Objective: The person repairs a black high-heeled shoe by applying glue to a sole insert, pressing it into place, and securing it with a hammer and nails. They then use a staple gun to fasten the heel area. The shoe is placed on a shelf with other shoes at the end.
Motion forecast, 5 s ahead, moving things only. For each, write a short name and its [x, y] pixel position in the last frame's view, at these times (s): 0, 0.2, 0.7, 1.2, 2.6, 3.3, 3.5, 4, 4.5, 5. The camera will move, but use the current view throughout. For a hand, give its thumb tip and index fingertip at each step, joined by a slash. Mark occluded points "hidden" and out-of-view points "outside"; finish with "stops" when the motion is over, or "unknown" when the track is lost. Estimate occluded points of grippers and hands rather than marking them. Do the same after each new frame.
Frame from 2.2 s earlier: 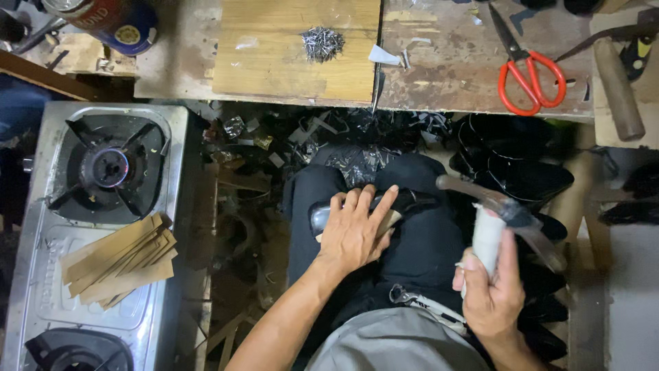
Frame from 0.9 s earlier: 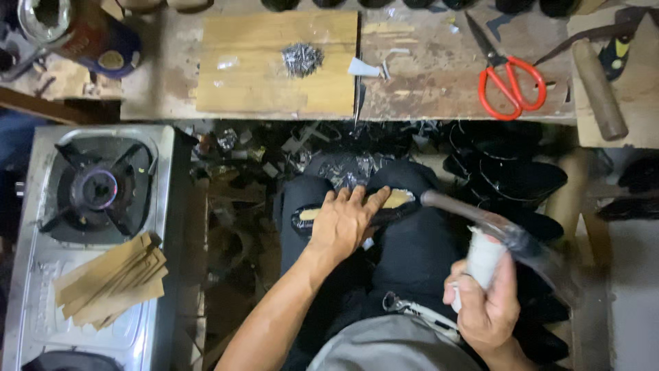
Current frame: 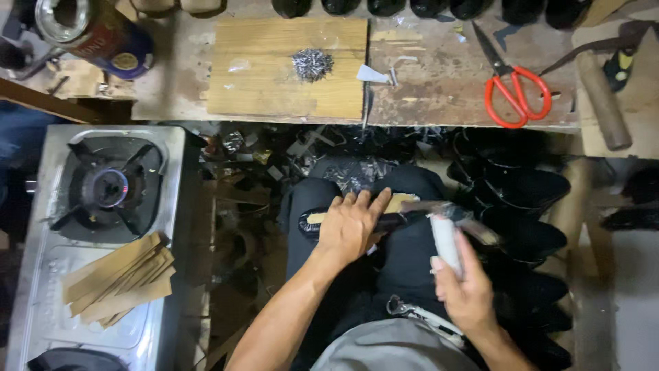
black shoe on a wooden last: [360, 213] [369, 218] [372, 270] [369, 262] [380, 278] [345, 259] [337, 262] [350, 267] [359, 267] [373, 233]
hammer with white-wrapped handle: [444, 235] [486, 234] [438, 111] [438, 98] stops
left hand: [379, 233]/[388, 186] [387, 236]/[370, 183] [386, 268]/[388, 240] [379, 251]/[386, 236] [383, 264]/[395, 249] [306, 225]/[370, 224] [299, 223]/[372, 228] [309, 228]/[384, 234] [324, 222]/[382, 224] [357, 260]/[344, 205]
right hand: [437, 265]/[450, 236] [465, 259]/[483, 224] [435, 148]/[441, 115] [400, 276]/[399, 258] [414, 354]/[405, 331] [425, 311]/[419, 286] [421, 289]/[419, 271] [422, 330]/[415, 298] [447, 331]/[426, 311] [446, 314]/[439, 309]

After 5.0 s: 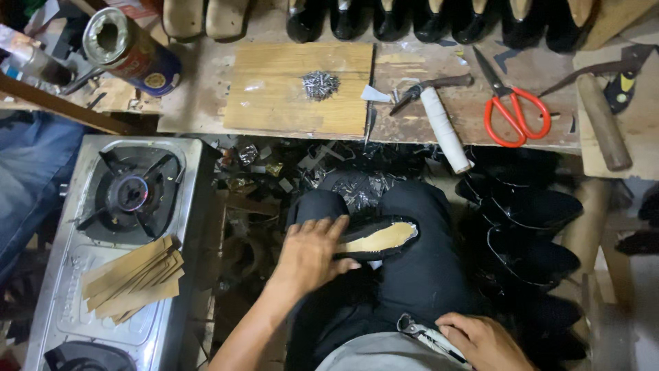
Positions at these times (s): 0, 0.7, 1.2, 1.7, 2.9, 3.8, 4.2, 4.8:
black shoe on a wooden last: [366, 240] [350, 242] [345, 242] [323, 259] [323, 259] [323, 259] [340, 247] [355, 230]
hammer with white-wrapped handle: [440, 116] [435, 116] [396, 285] [404, 270] [400, 274] [401, 254] [475, 203] [415, 185]
tan sole insert strip: hidden hidden hidden hidden [98, 267] [339, 300] [397, 238] [361, 223]
left hand: [353, 268]/[343, 215] [331, 265]/[309, 228] [330, 262]/[309, 225] [283, 268]/[270, 242] [81, 285]/[77, 265] [299, 309]/[308, 289] [310, 266]/[309, 240] [308, 223]/[316, 210]
right hand: [443, 329]/[437, 324] [428, 140]/[441, 102] [358, 290]/[359, 256] [384, 291]/[395, 270] [383, 295]/[395, 266] [376, 290]/[386, 262] [442, 235]/[456, 212] [398, 209]/[406, 191]

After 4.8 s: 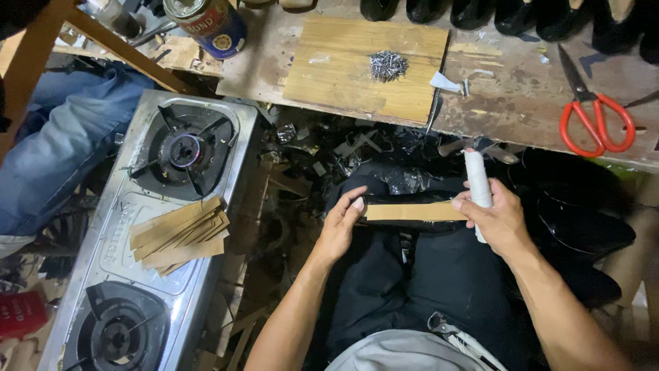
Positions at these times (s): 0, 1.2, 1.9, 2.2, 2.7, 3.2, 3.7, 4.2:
black shoe on a wooden last: [410, 216] [418, 207] [404, 225] [432, 261] [437, 259] [436, 270] [432, 276] [429, 291]
hammer with white-wrapped handle: [477, 180] [515, 263] [461, 188] [522, 101] [527, 114] stops
tan sole insert strip: [414, 211] [420, 207] [409, 242] hidden hidden hidden hidden hidden
left hand: [360, 203]/[367, 191] [380, 205]/[373, 191] [372, 230]/[372, 223] [397, 308]/[409, 256] [402, 302]/[422, 264] [399, 296]/[418, 281] [393, 297]/[411, 288] [412, 333]/[424, 263]
right hand: [457, 202]/[466, 185] [500, 263]/[507, 257] [457, 208]/[470, 190] [527, 126]/[534, 96] [474, 240]/[473, 221] [480, 258]/[481, 230] [478, 272]/[483, 242] [466, 280]/[465, 254]

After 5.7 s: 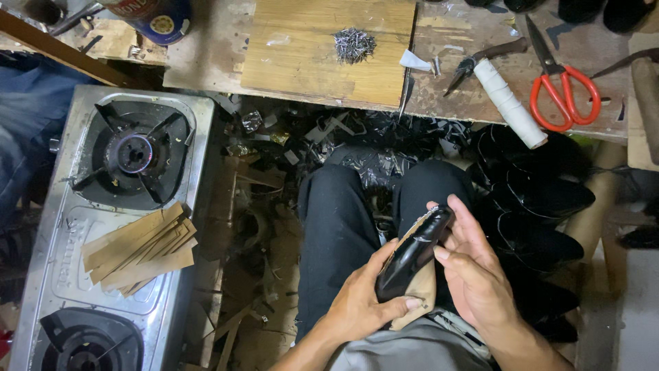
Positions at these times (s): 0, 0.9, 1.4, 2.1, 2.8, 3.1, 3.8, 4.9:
black shoe on a wooden last: [414, 263] [403, 274] [398, 277] [394, 278] [403, 280] [404, 275] [419, 236] outside
left hand: [415, 307]/[397, 242] [403, 292]/[401, 252] [394, 286]/[402, 260] [368, 280]/[408, 280] [395, 295]/[404, 266] [397, 294]/[401, 255] [422, 296]/[388, 228] outside
right hand: [444, 254]/[450, 199] [436, 247]/[439, 198] [432, 248]/[434, 202] [429, 246]/[433, 202] [428, 243]/[433, 200] [413, 262]/[434, 197] [425, 232]/[463, 182] unknown

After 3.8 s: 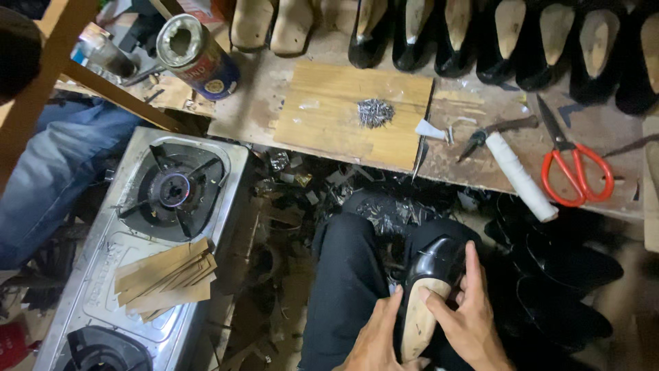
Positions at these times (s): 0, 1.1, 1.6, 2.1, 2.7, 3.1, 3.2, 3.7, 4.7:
black shoe on a wooden last: [428, 294] [341, 11] [330, 27] stops
wooden shoe last: [292, 25] [292, 25] [294, 10] [278, 13] [345, 208] [219, 197] [167, 197] [135, 182] [382, 282]
left hand: [423, 361]/[394, 286] outside outside [285, 0]/outside [348, 291]/[305, 256] [340, 300]/[329, 273] [337, 298]/[330, 273] [336, 284]/[333, 270] outside

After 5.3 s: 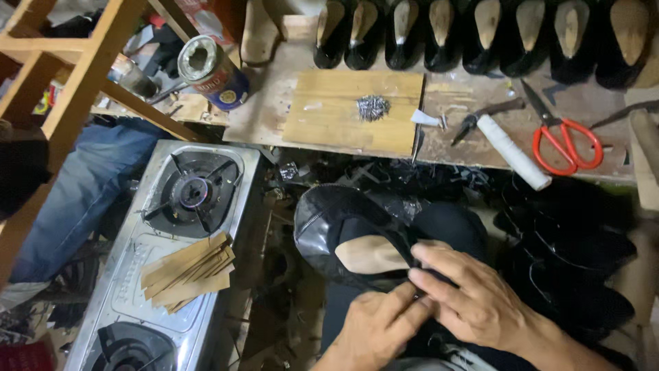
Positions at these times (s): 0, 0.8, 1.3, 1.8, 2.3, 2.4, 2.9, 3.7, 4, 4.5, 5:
wooden shoe last: [373, 255] [413, 253] [411, 253] [409, 252] [406, 251] [407, 250] [421, 248] [413, 253] [423, 253] stops
glossy black shoe upper: [352, 235] [376, 278] [390, 257] [389, 258] [389, 258] [390, 257] [400, 257] [397, 257] [405, 260] [403, 264] [415, 271]
small white tapered piece: [424, 118] [424, 118] [424, 118] [424, 118] [424, 118] [424, 118] [424, 118] [424, 118] [424, 118] [432, 121] [517, 246]
left hand: [414, 316]/[427, 297] [339, 272]/[347, 263] [344, 252]/[344, 253] [341, 252]/[338, 254] [341, 251]/[341, 253] [341, 249]/[341, 253] [355, 249]/[353, 255] [348, 250]/[346, 256] [355, 254]/[350, 261] [357, 255]/[355, 264] [378, 263]/[376, 270]
right hand: [433, 297]/[413, 270] [456, 331]/[453, 311] [453, 266]/[454, 237] [452, 262]/[454, 244] [449, 261]/[450, 239] [450, 260]/[450, 238] [468, 259]/[466, 240] [461, 263]/[457, 241] [440, 174]/[440, 157] [436, 136]/[434, 131] [520, 238]/[525, 223]

